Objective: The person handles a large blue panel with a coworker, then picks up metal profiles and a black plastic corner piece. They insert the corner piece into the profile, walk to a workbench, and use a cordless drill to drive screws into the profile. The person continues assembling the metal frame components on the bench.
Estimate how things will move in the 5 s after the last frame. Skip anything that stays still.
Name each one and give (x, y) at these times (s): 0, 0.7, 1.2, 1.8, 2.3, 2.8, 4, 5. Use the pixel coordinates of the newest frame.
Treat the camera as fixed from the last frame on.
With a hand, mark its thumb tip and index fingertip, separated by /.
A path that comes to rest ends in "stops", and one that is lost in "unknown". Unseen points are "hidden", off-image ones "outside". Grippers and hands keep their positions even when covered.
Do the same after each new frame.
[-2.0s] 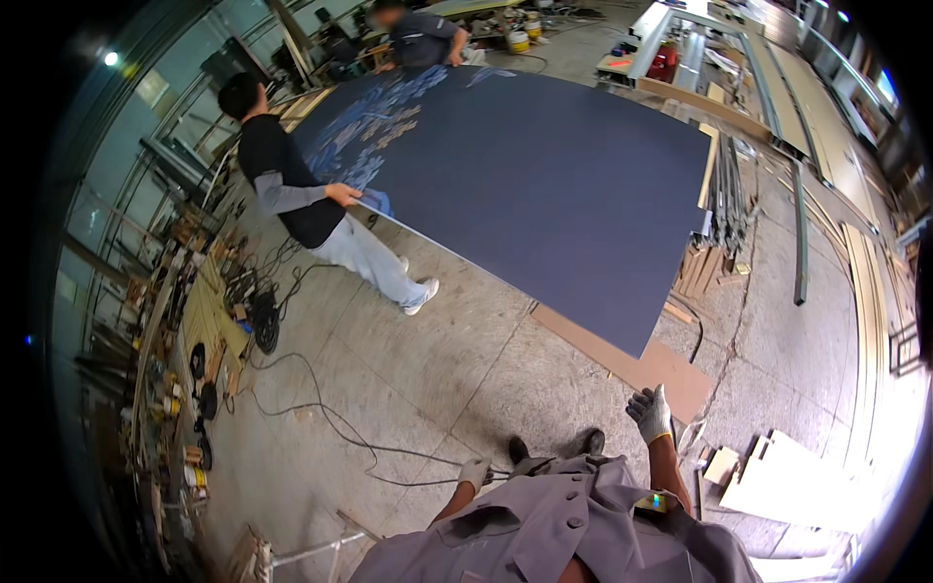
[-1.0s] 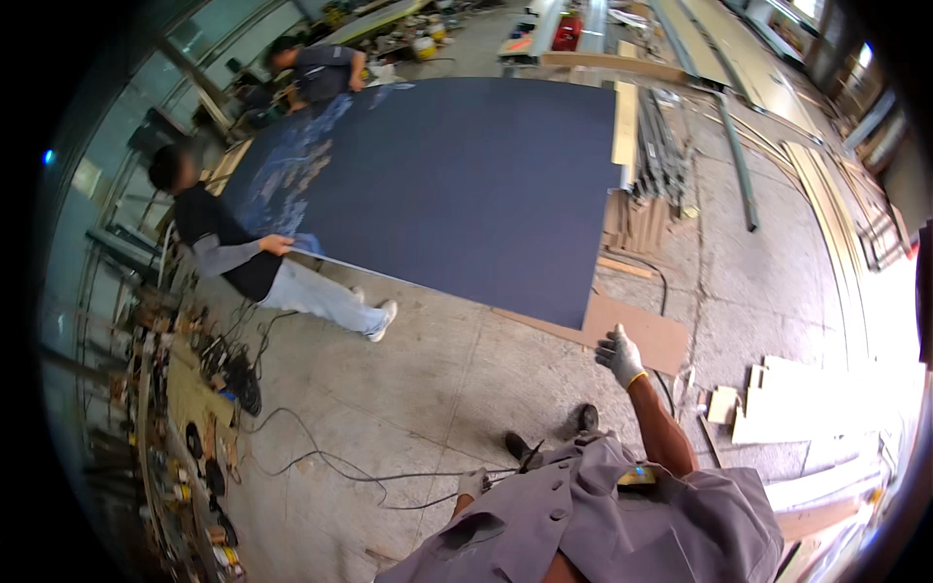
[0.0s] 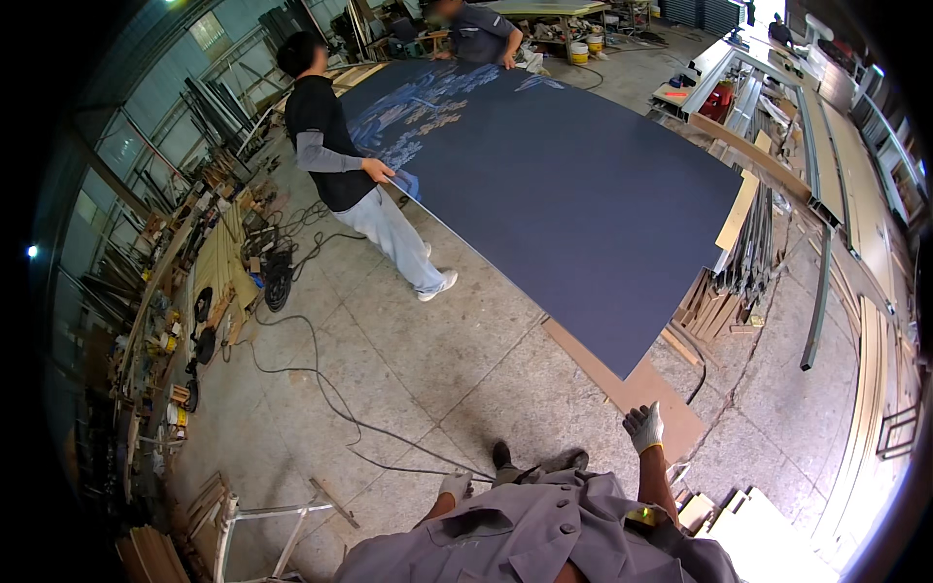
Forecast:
left hand: (470, 473)/(470, 478) (475, 470)/(473, 476) (476, 467)/(472, 470) (473, 459)/(469, 463) (468, 403)/(466, 408) (469, 373)/(466, 376) (609, 232)/(606, 224) (630, 139)/(625, 135)
right hand: (658, 401)/(640, 406) (651, 409)/(633, 412) (644, 407)/(626, 411) (645, 404)/(627, 409) (636, 389)/(619, 391) (631, 390)/(616, 393) (655, 258)/(649, 267) (693, 181)/(694, 185)

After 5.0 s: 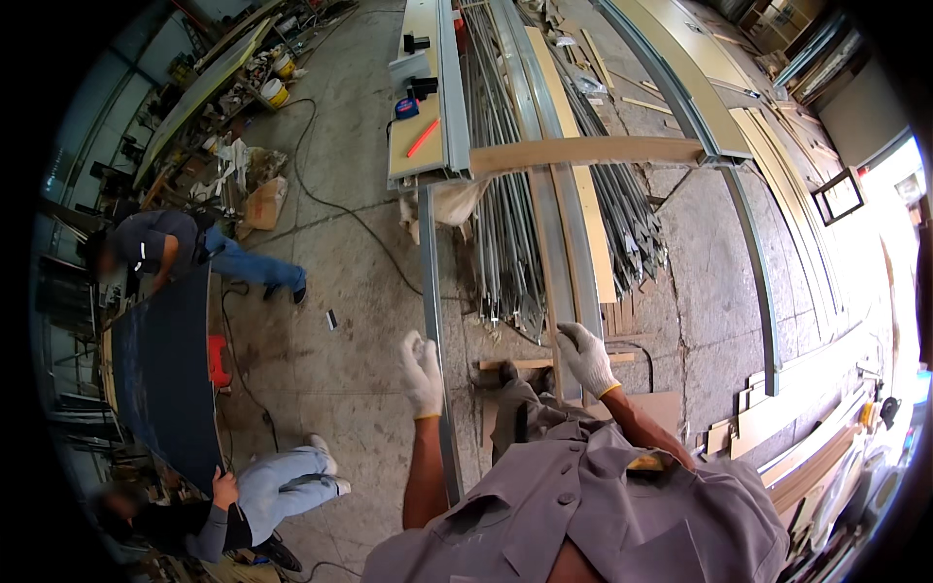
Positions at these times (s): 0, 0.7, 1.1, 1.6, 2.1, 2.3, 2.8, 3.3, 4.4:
left hand: (429, 343)/(416, 333) (392, 101)/(378, 99) (413, 92)/(388, 89) (420, 94)/(383, 86) (418, 91)/(391, 84) (413, 91)/(388, 87) (401, 103)/(377, 93) (395, 105)/(373, 94) (407, 97)/(397, 87)
right hand: (562, 337)/(563, 327) (544, 219)/(549, 210) (465, 58)/(466, 69) (449, 47)/(451, 61) (445, 51)/(442, 64) (439, 57)/(438, 65) (437, 63)/(438, 65) (439, 65)/(442, 65) (434, 67)/(427, 64)

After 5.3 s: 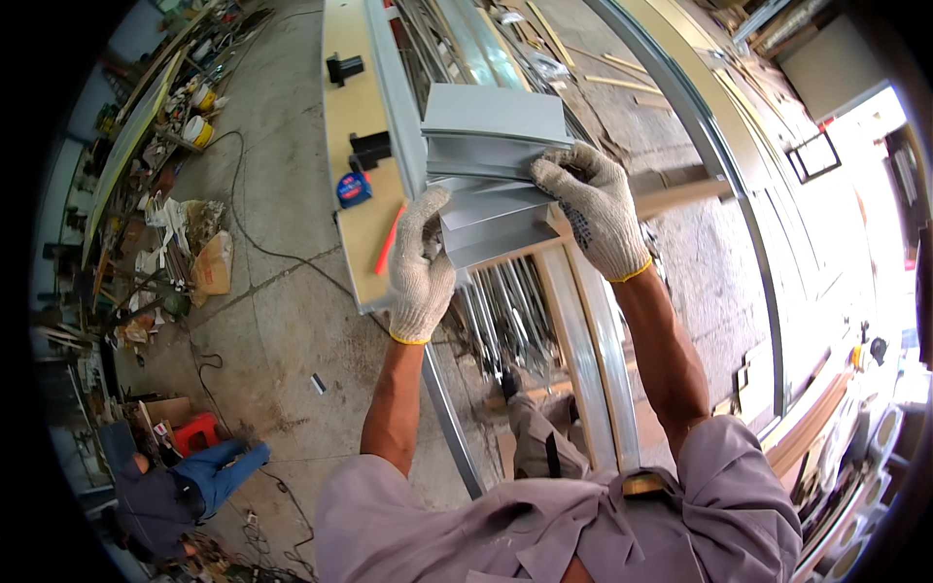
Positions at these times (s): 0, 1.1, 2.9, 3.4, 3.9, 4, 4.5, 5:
short silver aluminum profile: (494, 128) (711, 447) (673, 457) (664, 450) (662, 446) stops
short silver aluminum profile: (494, 222) (673, 481) (630, 469) (621, 465) (630, 467) (629, 466) (623, 464) (620, 465)
left hand: (464, 238)/(435, 196) (644, 472)/(663, 463) (602, 453)/(614, 460) (595, 449)/(606, 458) (601, 450)/(611, 458) (600, 449)/(610, 458) stops
right hand: (537, 169)/(538, 169) (704, 441)/(704, 426) (679, 436)/(677, 432) (667, 435)/(669, 429) (668, 428)/(663, 424) (668, 427)/(662, 422) (665, 424)/(660, 420) (660, 427)/(663, 424)

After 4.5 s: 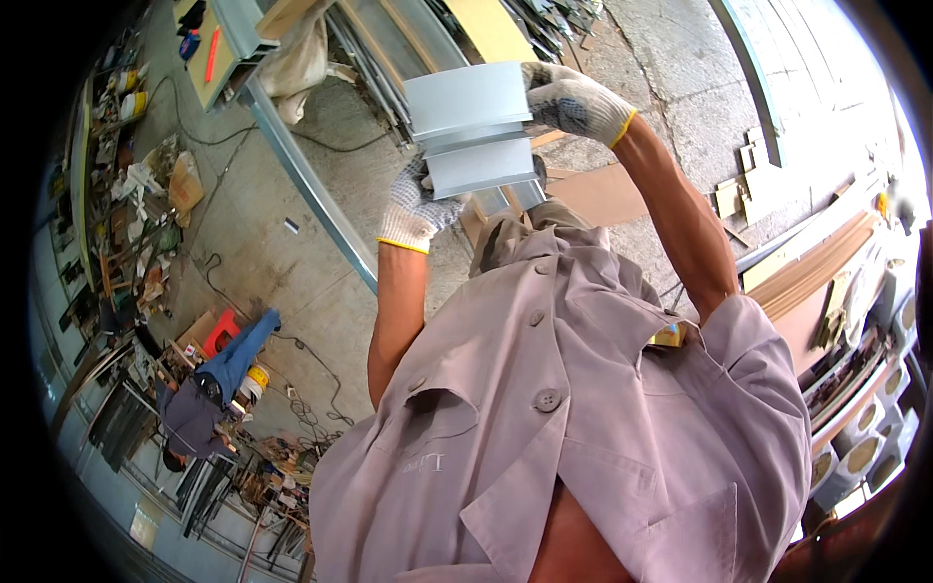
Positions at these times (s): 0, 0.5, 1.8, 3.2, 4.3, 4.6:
short silver aluminum profile: (468, 102) (467, 104) (439, 91) (414, 57) stops
short silver aluminum profile: (480, 162) (477, 164) (472, 163) (508, 161) outside outside
left hand: (432, 146)/(431, 150) (428, 142)/(434, 147) (421, 150)/(428, 146) (450, 169)/(463, 156) outside outside
right hand: (519, 93)/(514, 92) (514, 100)/(520, 97) (491, 77)/(493, 76) (451, 37)/(448, 49) outside outside

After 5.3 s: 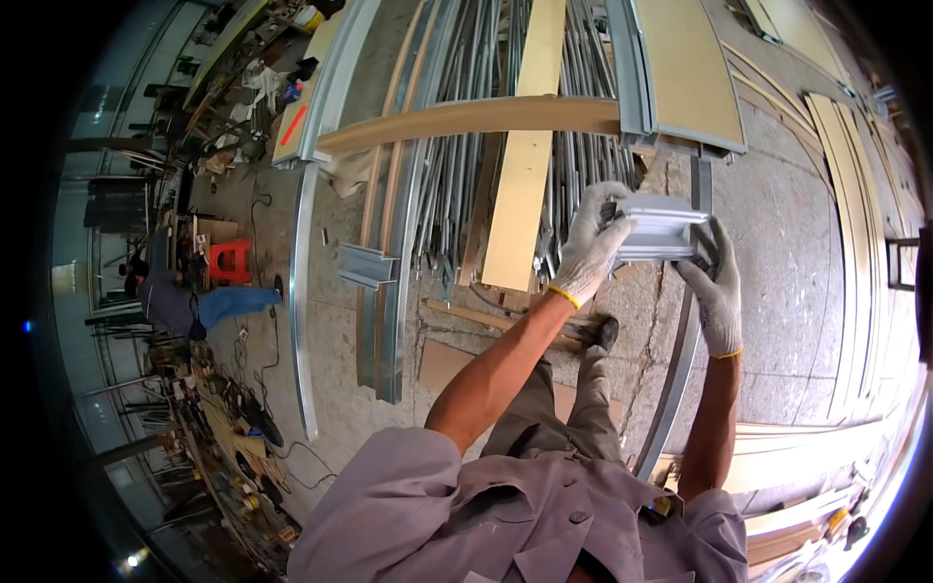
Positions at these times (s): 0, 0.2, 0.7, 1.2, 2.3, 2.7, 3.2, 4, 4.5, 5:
short silver aluminum profile: (659, 229) (645, 234) (693, 176) (703, 172) (684, 161) (691, 161) (663, 224) (330, 245) (287, 116) (298, 102)
left hand: (631, 227)/(624, 194) (611, 231)/(615, 205) (646, 165)/(650, 160) (662, 161)/(665, 159) (686, 160)/(658, 155) (680, 157)/(658, 151) (644, 221)/(647, 217) (350, 369)/(352, 355) (356, 392)/(356, 387) (353, 355)/(351, 350)
right hand: (684, 261)/(709, 217) (704, 248)/(674, 238) (718, 181)/(704, 177) (723, 176)/(715, 171) (722, 174)/(717, 169) (721, 172)/(717, 169) (709, 228)/(709, 221) (397, 203)/(395, 211) (318, 87)/(321, 98) (323, 74)/(340, 91)

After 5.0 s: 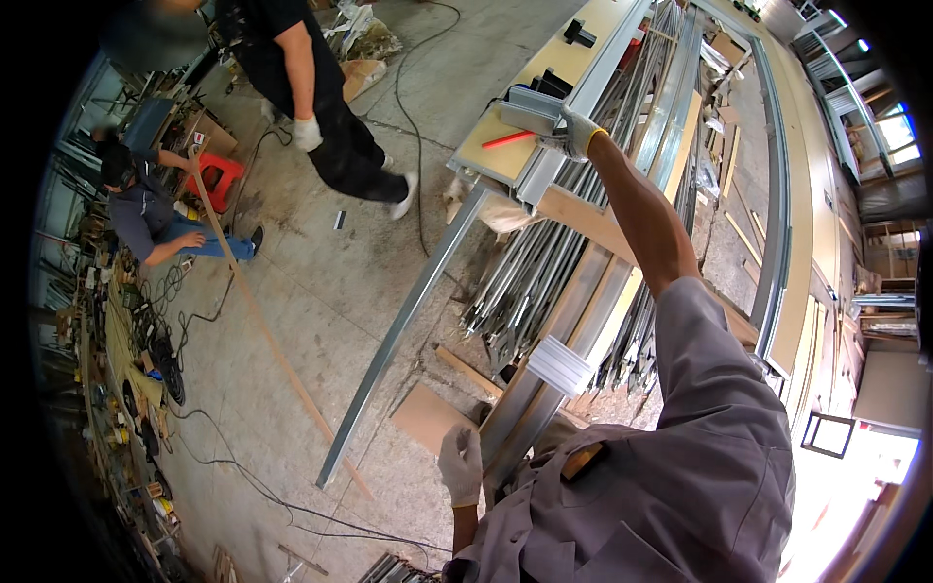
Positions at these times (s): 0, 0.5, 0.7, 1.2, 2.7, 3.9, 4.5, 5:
short silver aluminum profile: (561, 366) (561, 366) (561, 366) (571, 375) (573, 380) hidden (566, 375) (524, 382)
black plastic corner piece: (577, 32) (577, 32) (577, 32) (577, 32) (577, 32) (580, 31) (627, 52) (591, 204)
left hand: (475, 436)/(463, 425) (541, 403)/(518, 366) (562, 407)/(557, 354) (561, 386)/(575, 347) (562, 389)/(572, 369) (567, 375)/(571, 360) (552, 384)/(560, 367) (533, 389)/(504, 353)
right hand: (557, 100)/(544, 123) (563, 72)/(579, 75) (565, 78)/(572, 82) (559, 87)/(572, 85) (583, 52)/(600, 43) (574, 35)/(584, 31) (629, 43)/(631, 40) (606, 191)/(589, 177)

